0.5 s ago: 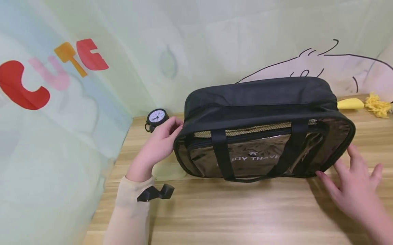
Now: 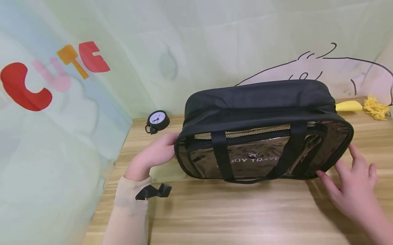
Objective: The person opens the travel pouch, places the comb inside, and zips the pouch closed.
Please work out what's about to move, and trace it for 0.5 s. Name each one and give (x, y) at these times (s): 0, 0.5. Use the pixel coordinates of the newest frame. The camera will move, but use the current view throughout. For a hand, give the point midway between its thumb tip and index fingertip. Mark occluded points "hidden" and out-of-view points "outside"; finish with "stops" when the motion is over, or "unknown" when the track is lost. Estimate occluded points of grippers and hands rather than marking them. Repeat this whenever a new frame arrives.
left hand: (180, 145) (169, 138)

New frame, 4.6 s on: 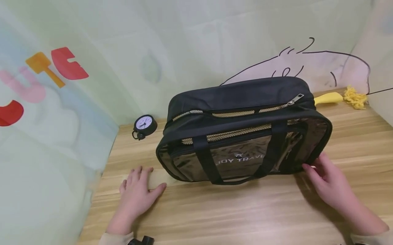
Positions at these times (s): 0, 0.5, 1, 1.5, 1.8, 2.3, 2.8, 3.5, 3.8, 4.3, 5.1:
pale green comb: (158, 178) (158, 177) (157, 177) (157, 175) (157, 173) (159, 172) (150, 165) (145, 106) (184, 96) (199, 104) hidden
left hand: (153, 173) (152, 175) (152, 176) (149, 173) (148, 174) (149, 174) (142, 166) (146, 113) (173, 103) (182, 112) (187, 115)

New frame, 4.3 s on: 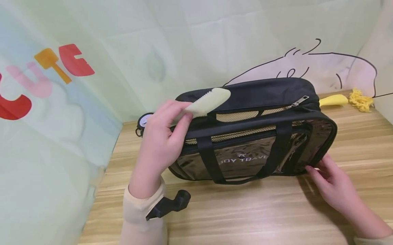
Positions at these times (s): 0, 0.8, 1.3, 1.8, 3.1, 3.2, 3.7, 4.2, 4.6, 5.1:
left hand: (187, 111) (192, 114) (182, 112) (199, 118) (300, 115) (299, 116) (290, 115) (273, 113) (273, 101) (263, 100)

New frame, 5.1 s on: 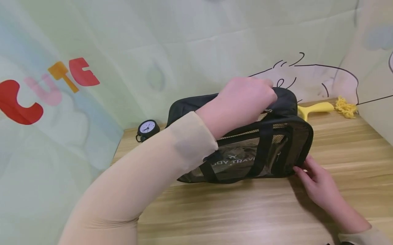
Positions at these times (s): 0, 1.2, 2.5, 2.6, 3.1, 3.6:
black travel pouch: (235, 135) (235, 135) (228, 135) stops
left hand: (250, 106) (197, 110) (165, 115) (165, 114) (170, 115) (173, 121)
right hand: (285, 162) (285, 161) (286, 160) (284, 162) (278, 167) (277, 168)

